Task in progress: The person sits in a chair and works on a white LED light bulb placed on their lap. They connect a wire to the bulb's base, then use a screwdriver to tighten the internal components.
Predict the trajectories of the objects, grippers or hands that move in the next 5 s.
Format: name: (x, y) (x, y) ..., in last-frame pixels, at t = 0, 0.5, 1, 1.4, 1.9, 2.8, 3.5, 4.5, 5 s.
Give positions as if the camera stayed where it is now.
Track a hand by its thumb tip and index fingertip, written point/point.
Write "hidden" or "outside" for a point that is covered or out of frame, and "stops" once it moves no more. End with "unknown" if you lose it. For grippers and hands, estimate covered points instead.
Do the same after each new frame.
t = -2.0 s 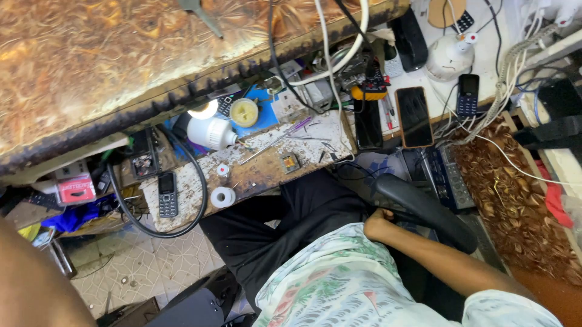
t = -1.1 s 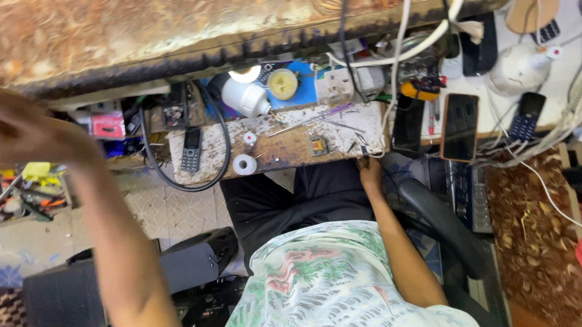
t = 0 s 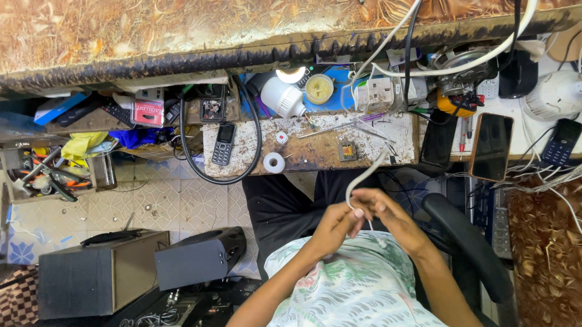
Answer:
white LED bulb with wired circuit board: (283, 97) (283, 97) (268, 90) (279, 113) (307, 270) (250, 301) (244, 298) (282, 297) outside
white charging cable: (375, 165) (376, 168) (391, 178) (359, 188) (301, 190) (187, 214) (196, 213) (176, 272) (224, 262)
left hand: (363, 209)/(365, 231) (300, 134)/(316, 123) (303, 108)/(304, 104) (274, 96)/(273, 91) (326, 266)/(332, 270) (249, 307)/(266, 308) (246, 315)/(270, 310) (311, 261)/(311, 261) (327, 326)/(338, 315)
right hand: (378, 201)/(356, 191) (441, 220)/(443, 215) (505, 235)/(501, 227) (489, 237)/(476, 226) (410, 253)/(398, 246) (349, 267)/(344, 271) (350, 262)/(345, 262) (352, 233)/(349, 220) (379, 238)/(370, 230)

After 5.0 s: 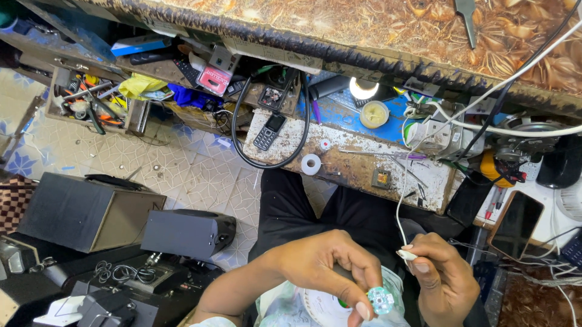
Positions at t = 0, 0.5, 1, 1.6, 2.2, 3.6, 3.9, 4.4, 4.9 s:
white LED bulb with wired circuit board: (325, 305) (327, 288) (327, 287) (328, 283) (326, 283) (328, 267) (328, 267) (331, 263) (330, 262)
left hand: (365, 315)/(373, 309) (369, 278)/(360, 279) (372, 283)/(359, 282) (371, 276)/(357, 281) (371, 281)/(354, 285) (369, 259)/(364, 263) (367, 252)/(365, 263) (370, 238)/(358, 254) (367, 236)/(355, 252)
right hand: (420, 257)/(409, 249) (407, 271)/(402, 255) (403, 271)/(398, 256) (402, 272)/(400, 261) (397, 274)/(395, 267) (398, 254)/(393, 245) (395, 256)/(393, 247) (394, 257)/(393, 247) (389, 255)/(389, 245)

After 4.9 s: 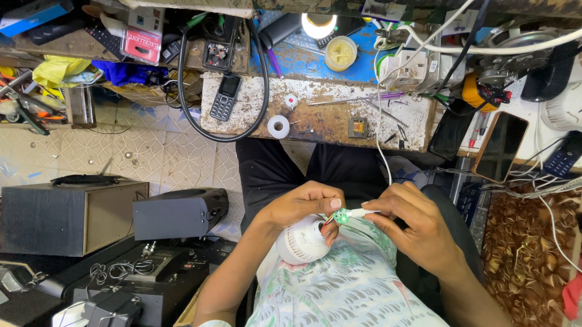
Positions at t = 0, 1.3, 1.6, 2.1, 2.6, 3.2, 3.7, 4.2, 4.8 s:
white LED bulb with wired circuit board: (304, 241) (299, 208) stops
white charging cable: (378, 134) (378, 149) stops
left hand: (339, 206)/(329, 223) (329, 222)/(327, 206) (327, 221)/(328, 208) (320, 214)/(325, 213) (321, 215)/(325, 217) (327, 228)/(328, 211) (326, 230)/(328, 216) (327, 228)/(330, 216) (327, 226)/(328, 211)
right hand: (366, 219)/(366, 208) (333, 220)/(335, 215) (329, 219)/(333, 218) (329, 221)/(332, 220) (329, 227)/(337, 227) (331, 226)/(330, 222) (330, 225)/(333, 222) (331, 225)/(335, 222) (331, 226)/(331, 224)

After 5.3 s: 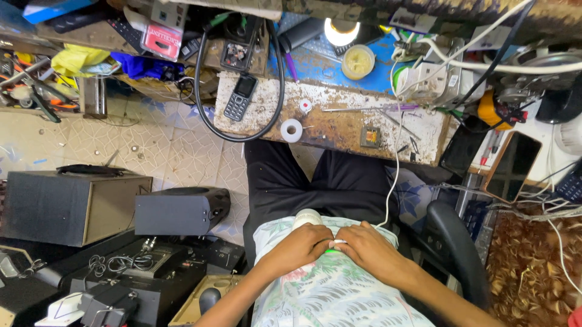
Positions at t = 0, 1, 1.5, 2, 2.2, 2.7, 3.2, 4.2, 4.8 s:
white LED bulb with wired circuit board: (307, 220) (314, 223) (303, 209) (333, 216) (353, 211) (378, 206) (385, 199) (365, 211) (361, 217)
white bulb base cap with red button: (305, 106) (305, 106) (305, 106) (305, 106) (305, 106) (300, 101) (357, 163) (360, 186) (358, 189)
left hand: (335, 243)/(326, 249) (317, 220)/(325, 222) (309, 206)/(306, 202) (341, 186)/(335, 167) (325, 125)/(316, 111) (306, 104)/(304, 95) (355, 153)/(356, 145) (355, 177)/(344, 176) (358, 199)/(346, 188)
right hand: (331, 247)/(341, 248) (336, 230)/(333, 213) (310, 213)/(305, 196) (339, 196)/(334, 197) (361, 189)/(355, 184) (389, 185)/(385, 180) (381, 182)/(383, 176) (371, 191)/(375, 190) (368, 190)/(370, 187)

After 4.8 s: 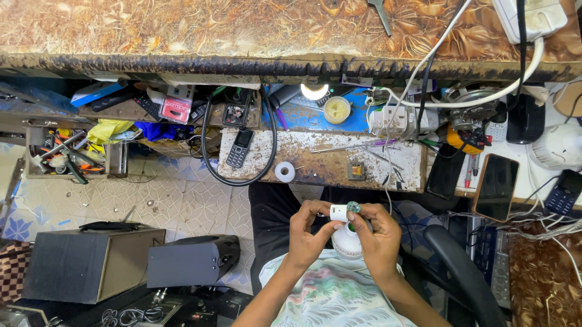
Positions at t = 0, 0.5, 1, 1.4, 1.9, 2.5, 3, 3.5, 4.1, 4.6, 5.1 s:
white LED bulb with wired circuit board: (348, 241) (340, 239) (338, 241) (336, 249) (336, 245) (341, 259) (337, 250) (336, 240) (340, 237) (347, 232) (344, 231)
white bulb base cap with red button: (338, 213) (313, 198) (310, 197) (307, 199) (323, 218) (295, 209) (312, 208) (318, 215) (324, 213) stops
left hand: (340, 222)/(330, 214) (307, 204)/(314, 209) (305, 200)/(308, 213) (299, 200)/(305, 216) (315, 215)/(313, 227) (284, 203)/(297, 212) (300, 204)/(312, 191) (310, 216)/(319, 201) (315, 219)/(320, 204) (319, 217)/(322, 203) (325, 217)/(325, 201)
right hand: (351, 215)/(353, 212) (338, 225)/(346, 222) (324, 236)/(325, 231) (324, 244)/(319, 238) (326, 246)/(316, 247) (341, 234)/(335, 247) (333, 229)/(324, 235) (334, 224)/(328, 222) (340, 219)/(338, 214) (345, 213)/(344, 207) (338, 209)/(337, 208)

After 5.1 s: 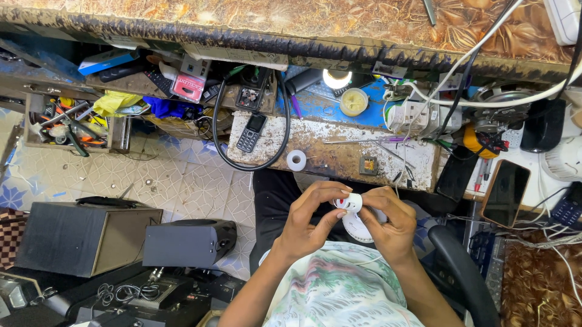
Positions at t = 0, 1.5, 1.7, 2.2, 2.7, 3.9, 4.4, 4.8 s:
white LED bulb with wired circuit board: (361, 224) (354, 225) (353, 224) (348, 223) (345, 237) (337, 243) stops
white bulb base cap with red button: (351, 203) (346, 200) (343, 199) (340, 201) (336, 216) (321, 225) stops
left hand: (347, 209)/(349, 193) (341, 206)/(342, 190) (337, 204)/(335, 189) (333, 205)/(332, 190) (327, 218)/(333, 206) (313, 227)/(321, 219) stops
right hand: (356, 203)/(356, 201) (353, 203)/(349, 200) (352, 201)/(346, 198) (352, 206)/(346, 205) (343, 223)/(350, 222) (332, 231)/(334, 232) stops

